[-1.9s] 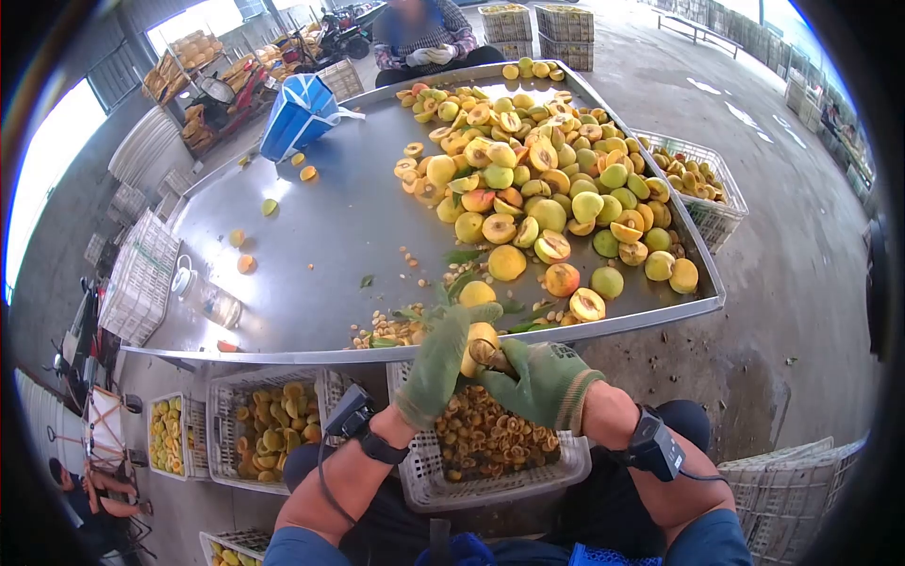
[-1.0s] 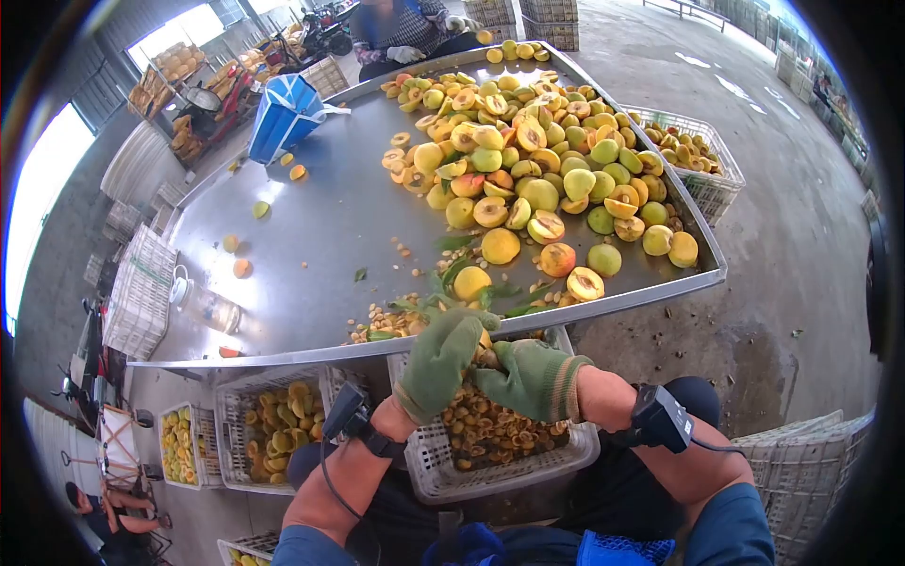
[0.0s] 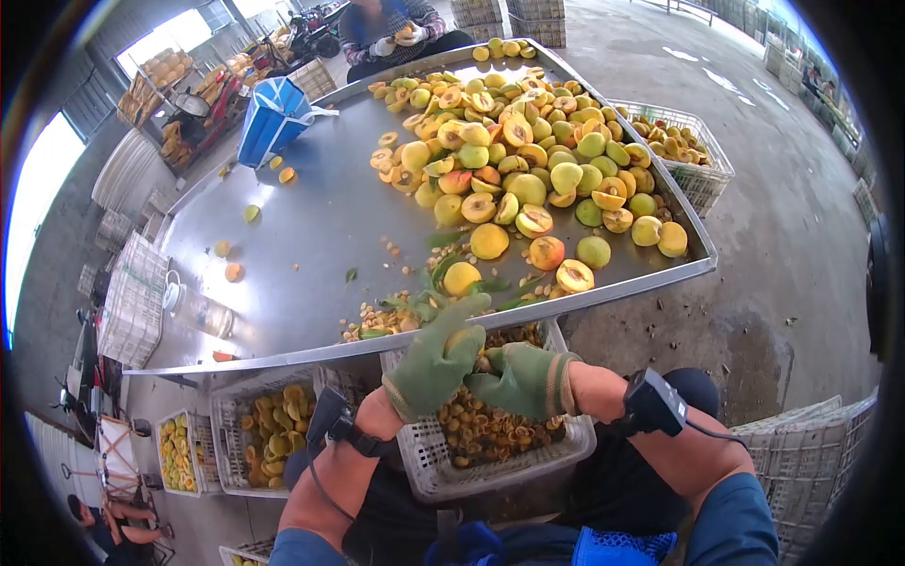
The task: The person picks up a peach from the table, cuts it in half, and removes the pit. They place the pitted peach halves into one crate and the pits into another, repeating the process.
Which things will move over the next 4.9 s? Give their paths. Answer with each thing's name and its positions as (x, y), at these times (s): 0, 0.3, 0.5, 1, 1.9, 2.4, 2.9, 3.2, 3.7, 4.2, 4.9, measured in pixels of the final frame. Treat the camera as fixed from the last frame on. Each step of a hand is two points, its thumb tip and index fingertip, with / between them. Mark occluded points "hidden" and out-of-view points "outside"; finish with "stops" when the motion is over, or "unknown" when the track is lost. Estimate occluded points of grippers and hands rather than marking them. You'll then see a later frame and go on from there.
metal pitting tool: (484, 362) (474, 354) (481, 356) (482, 363) (472, 444) (499, 396) (556, 294) (509, 300) (481, 286) (500, 277) (479, 321)
yellow peach half: (464, 344) (460, 345) (460, 336) (477, 343) (389, 410) hidden hidden hidden hidden hidden hidden
yellow peach half: (462, 279) (462, 279) (462, 279) (462, 279) (462, 279) (462, 279) (452, 269) (430, 276) (450, 314) (455, 317) (451, 328)
left hand: (476, 339)/(485, 307) (451, 319)/(465, 288) (463, 339)/(473, 302) (463, 331)/(492, 309) (345, 386)/(401, 372) (362, 348)/(352, 327) (458, 284)/(468, 243) (423, 300)/(421, 234) (435, 293)/(444, 274) (437, 318)/(443, 282) (425, 318)/(444, 291)
right hand: (469, 389)/(475, 389) (466, 375)/(474, 395) (466, 381)/(480, 405) (474, 395)/(483, 421) (474, 420)/(481, 483) (493, 426)/(505, 419) (541, 315)/(547, 331) (484, 306)/(491, 324) (463, 309)/(468, 313) (475, 288)/(482, 299) (470, 347)/(472, 328)

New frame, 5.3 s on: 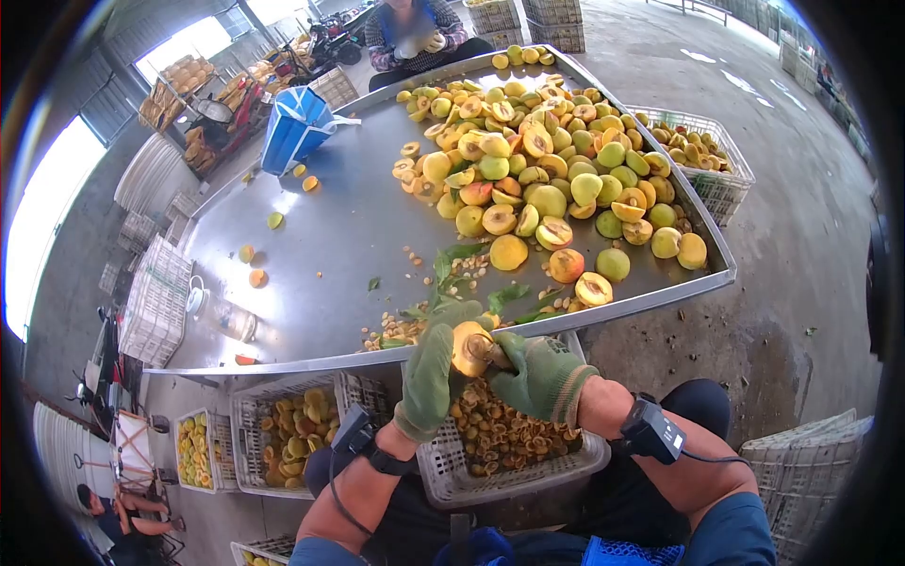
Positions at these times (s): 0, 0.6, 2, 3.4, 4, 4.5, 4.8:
metal pitting tool: (489, 351) (486, 370) (500, 471) (564, 378) (547, 295) (494, 318) (486, 331)
yellow peach half: (471, 348) (473, 350) (493, 446) hidden hidden hidden hidden
orange-yellow peach half: (508, 252) (508, 252) (508, 252) (508, 252) (475, 281) (472, 311) (469, 317)
left hand: (439, 329)/(469, 307) (454, 337)/(471, 322) (461, 446)/(497, 402) (487, 273)/(456, 254) (461, 262)/(492, 266) (450, 290)/(483, 285) (461, 298)/(475, 286)
right hand: (493, 376)/(498, 358) (482, 396)/(482, 396) (505, 485)/(503, 517) (558, 404)/(568, 387) (539, 311)/(545, 317) (496, 335)/(505, 323) (485, 347)/(489, 341)

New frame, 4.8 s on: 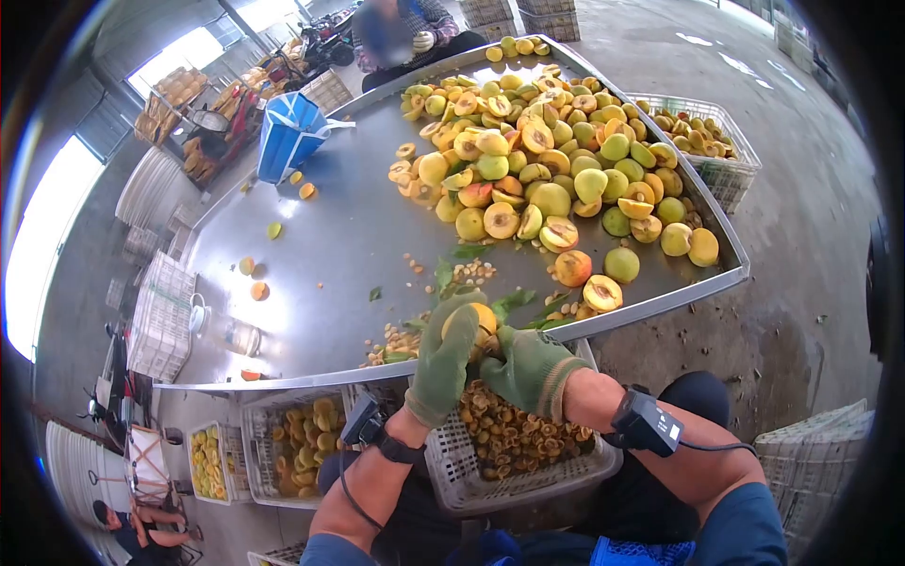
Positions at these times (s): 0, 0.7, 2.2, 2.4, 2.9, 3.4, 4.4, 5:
metal pitting tool: (491, 345) (499, 388) (621, 291) (534, 329) (478, 336) (474, 359) (483, 491) (634, 340)
orange-yellow peach half: (472, 330) (484, 354) hidden hidden hidden hidden hidden hidden
peach half with reddish pit: (602, 294) (602, 294) (546, 285) (510, 317) (458, 336) (463, 342) (401, 399) hidden
left hand: (462, 314)/(476, 299) (458, 340)/(484, 309) (560, 276)/(559, 273) (505, 314)/(515, 283) (428, 319)/(457, 300) (443, 326)/(462, 313) (362, 379)/(409, 364) (570, 297)/(569, 263)
right hand: (489, 363)/(494, 354) (513, 374)/(542, 411) (600, 308)/(604, 328) (522, 351)/(527, 366) (475, 361)/(488, 346) (466, 381)/(463, 365) (483, 522)/(513, 548) (614, 371)/(619, 364)

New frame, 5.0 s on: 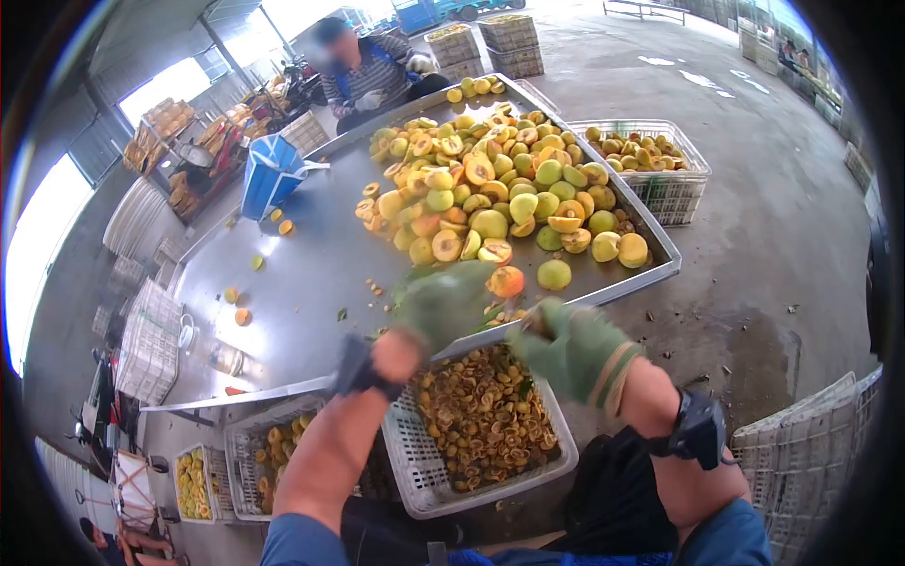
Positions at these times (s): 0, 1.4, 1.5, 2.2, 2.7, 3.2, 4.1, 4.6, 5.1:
metal pitting tool: (532, 320) (432, 328) (424, 338) (434, 353) (432, 356) (430, 364) (432, 367) (426, 402) (427, 472)
red-blushed peach half: (506, 282) (408, 331) (412, 336) (427, 344) (424, 345) (422, 350) (432, 362) (434, 389) (410, 415)
left hand: (489, 296)/(488, 270) (375, 316)/(399, 305) (381, 320)/(401, 309) (405, 324)/(425, 317) (411, 334)/(418, 321) (395, 323)/(416, 321) (412, 344)/(428, 339) (416, 376)/(435, 369) (372, 399)/(425, 397)
right hand: (512, 344)/(526, 343) (424, 340)/(439, 333) (425, 355)/(439, 347) (432, 369)/(444, 357) (430, 374)/(438, 359) (429, 373)/(440, 361) (432, 396)/(442, 407) (424, 432)/(435, 444) (429, 492)/(445, 518)

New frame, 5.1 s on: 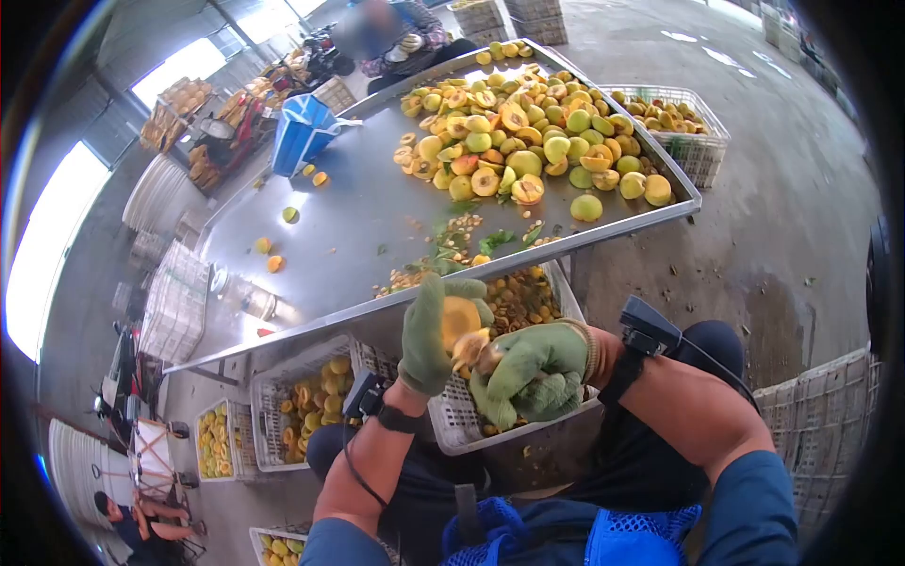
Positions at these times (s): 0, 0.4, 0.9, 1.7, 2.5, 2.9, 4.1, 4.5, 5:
metal pitting tool: (484, 357) (494, 363) (525, 302) (540, 184) (464, 268) (474, 273) hidden hidden (488, 322)
red-blushed peach half: (458, 321) (411, 333) hidden hidden hidden hidden hidden hidden hidden
yellow-red peach half: (527, 190) (527, 190) (527, 190) (473, 203) (452, 266) (467, 262) (455, 267) (475, 274) (476, 312)
left hand: (430, 287)/(476, 295) (387, 297)/(436, 304) (431, 236)/(423, 227) (477, 186)/(476, 186) (425, 251)/(446, 240) (452, 247)/(464, 237) (442, 263)/(448, 249) (468, 267)/(477, 250) (476, 303)/(490, 289)
right hand: (486, 377)/(499, 410) (483, 344)/(516, 399) (513, 317)/(536, 314) (518, 187)/(525, 207) (458, 282)/(475, 278) (469, 286)/(484, 276) (466, 308)/(467, 300) (473, 316)/(482, 329) (484, 353)/(498, 367)

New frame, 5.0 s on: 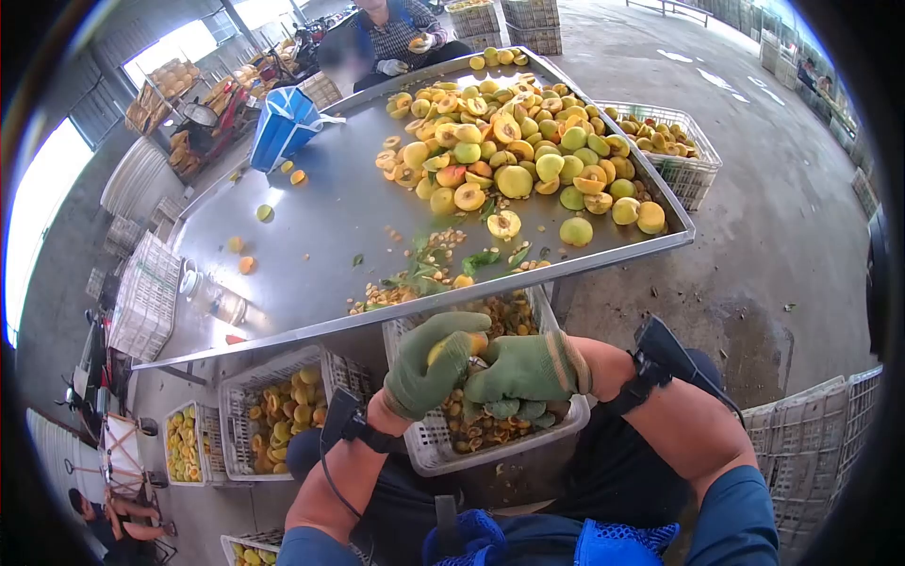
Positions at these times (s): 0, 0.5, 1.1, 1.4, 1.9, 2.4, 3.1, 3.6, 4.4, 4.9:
metal pitting tool: (477, 364) (483, 378) (465, 422) hidden hidden hidden hidden (451, 276) (460, 303) (459, 305)
yellow-red peach half: (461, 347) (462, 357) (378, 361) hidden hidden hidden hidden hidden hidden hidden
green-skinned peach half: (575, 231) (575, 231) (575, 231) (575, 231) (547, 224) (507, 216) (461, 271) (432, 288) (456, 293) (455, 302)
left hand: (463, 341)/(478, 324) (474, 362)/(487, 328) (337, 333)/(395, 325) (285, 400)/(274, 386) (537, 379)/(545, 354) (439, 263)/(405, 225) (422, 265)/(435, 245) (398, 255)/(424, 253) (434, 261)/(452, 258) (446, 275)/(455, 269)
right hand: (472, 398)/(485, 411) (477, 410)/(484, 421) (463, 447)/(487, 474) (554, 317)/(561, 306) (583, 218)/(594, 216) (444, 241)/(438, 216) (455, 224)/(438, 262) (440, 281)/(456, 287) (450, 318)/(463, 304) (462, 314)/(470, 304)

